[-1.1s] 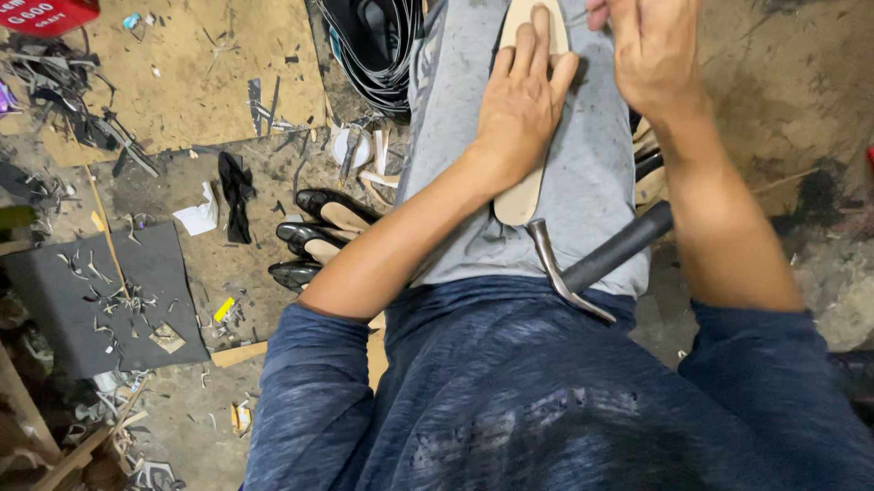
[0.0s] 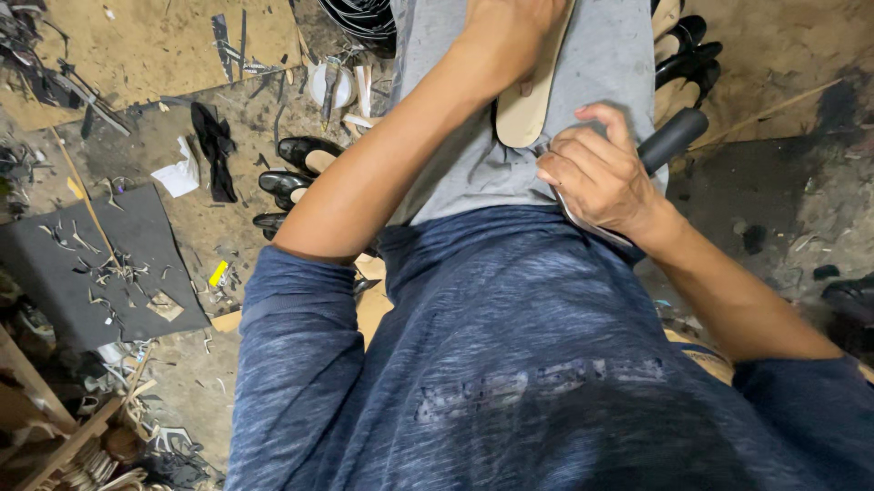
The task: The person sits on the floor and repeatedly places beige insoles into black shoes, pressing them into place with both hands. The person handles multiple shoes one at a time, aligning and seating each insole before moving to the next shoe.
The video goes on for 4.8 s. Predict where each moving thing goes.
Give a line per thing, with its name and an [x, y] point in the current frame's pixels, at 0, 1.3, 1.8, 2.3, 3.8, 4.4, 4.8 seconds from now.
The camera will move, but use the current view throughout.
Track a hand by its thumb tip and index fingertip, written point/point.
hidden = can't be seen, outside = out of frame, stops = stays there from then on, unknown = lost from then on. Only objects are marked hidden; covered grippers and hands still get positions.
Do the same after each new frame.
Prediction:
beige insole: [537, 61] [548, 25] [602, 16] outside [567, 27] [569, 20] [572, 11]
glossy black shoe: hidden hidden hidden hidden [286, 265] [310, 251] [313, 239]
small thin metal tool: hidden [563, 36] [626, 68] [573, 34] [635, 42] [630, 38] [618, 38]
right hand: [538, 168]/[546, 166] [531, 53]/outside [591, 56]/[616, 14] [541, 16]/outside [617, 40]/[620, 17] [594, 23]/outside [591, 18]/[612, 5]

